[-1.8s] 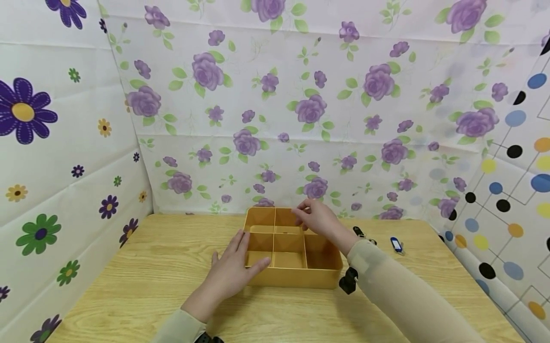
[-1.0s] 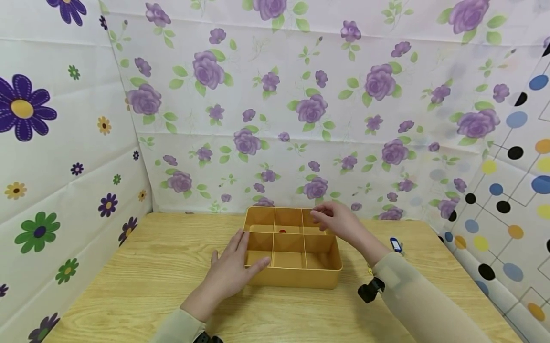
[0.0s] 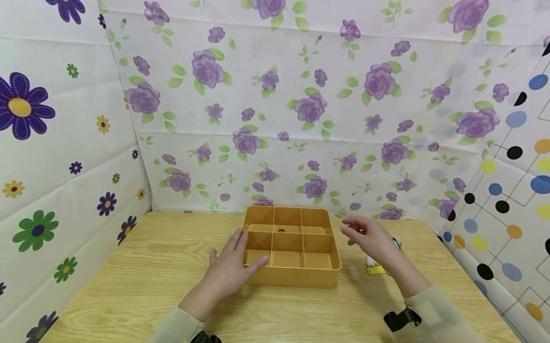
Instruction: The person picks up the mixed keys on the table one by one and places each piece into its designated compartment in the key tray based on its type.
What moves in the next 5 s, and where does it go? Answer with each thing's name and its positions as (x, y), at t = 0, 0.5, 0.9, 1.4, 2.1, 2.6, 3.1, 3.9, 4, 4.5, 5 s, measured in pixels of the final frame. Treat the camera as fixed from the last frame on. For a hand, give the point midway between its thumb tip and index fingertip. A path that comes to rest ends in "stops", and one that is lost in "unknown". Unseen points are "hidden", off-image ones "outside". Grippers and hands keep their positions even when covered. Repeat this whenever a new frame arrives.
right hand: (336, 223) (351, 228) (363, 233) (372, 243) (366, 255) (361, 256) (364, 262) (369, 266) (369, 267) (366, 266) (365, 262)

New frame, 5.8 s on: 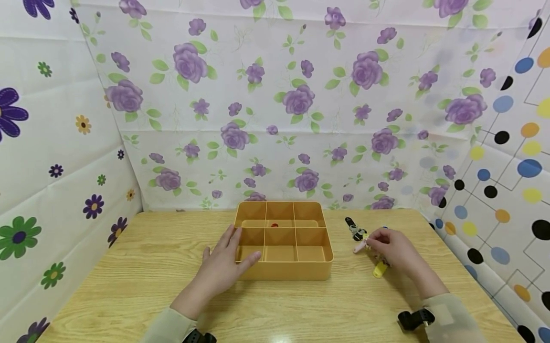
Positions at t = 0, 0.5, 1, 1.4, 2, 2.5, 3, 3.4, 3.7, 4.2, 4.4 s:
key with pale pink tag: (361, 246) (364, 237) (362, 232) (359, 229) (359, 227) (355, 223) (347, 219) (334, 212) (321, 209) (305, 204) (300, 204)
right hand: (361, 240) (364, 229) (363, 224) (363, 225) (363, 224) (358, 221) (351, 217) (338, 210) (326, 206) (309, 202) (306, 200)

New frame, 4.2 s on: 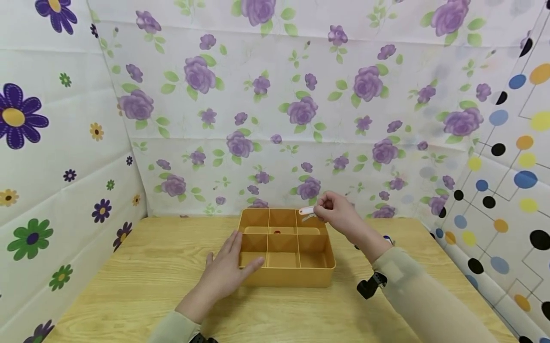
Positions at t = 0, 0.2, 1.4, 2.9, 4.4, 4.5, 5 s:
key with pale pink tag: (308, 211) (303, 210) (275, 215) (272, 219) hidden hidden hidden
right hand: (312, 208) (308, 207) (279, 210) (273, 213) (276, 213) (280, 213) (306, 218)

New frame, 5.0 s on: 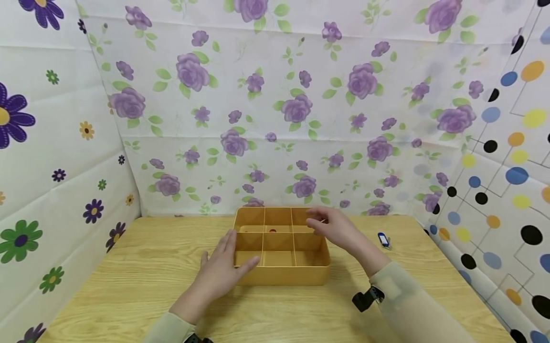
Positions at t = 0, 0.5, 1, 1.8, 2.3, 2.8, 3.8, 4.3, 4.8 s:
right hand: (302, 216) (322, 221) (338, 228) (360, 242) (369, 249) (377, 254) (373, 265) (372, 270) (373, 270)

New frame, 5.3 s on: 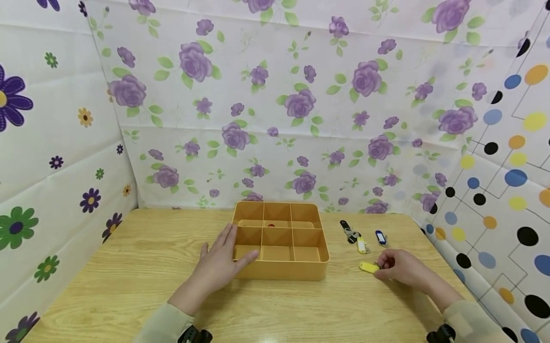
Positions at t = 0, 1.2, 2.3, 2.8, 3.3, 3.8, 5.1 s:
key with plain yellow tag: (370, 268) (371, 263) (365, 249) (353, 233) (343, 227) (335, 225) (314, 240)
right hand: (371, 268) (372, 261) (365, 250) (354, 233) (343, 228) (336, 225) (318, 240)

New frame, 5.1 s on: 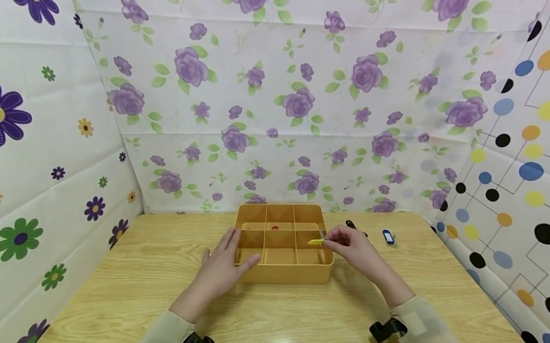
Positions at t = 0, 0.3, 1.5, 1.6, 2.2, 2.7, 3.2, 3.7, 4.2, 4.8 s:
key with plain yellow tag: (317, 242) (316, 242) (319, 259) stops
right hand: (320, 242) (320, 242) (326, 233) (328, 231) (344, 224) (357, 226) (365, 232) (366, 237) (364, 241) (364, 242)

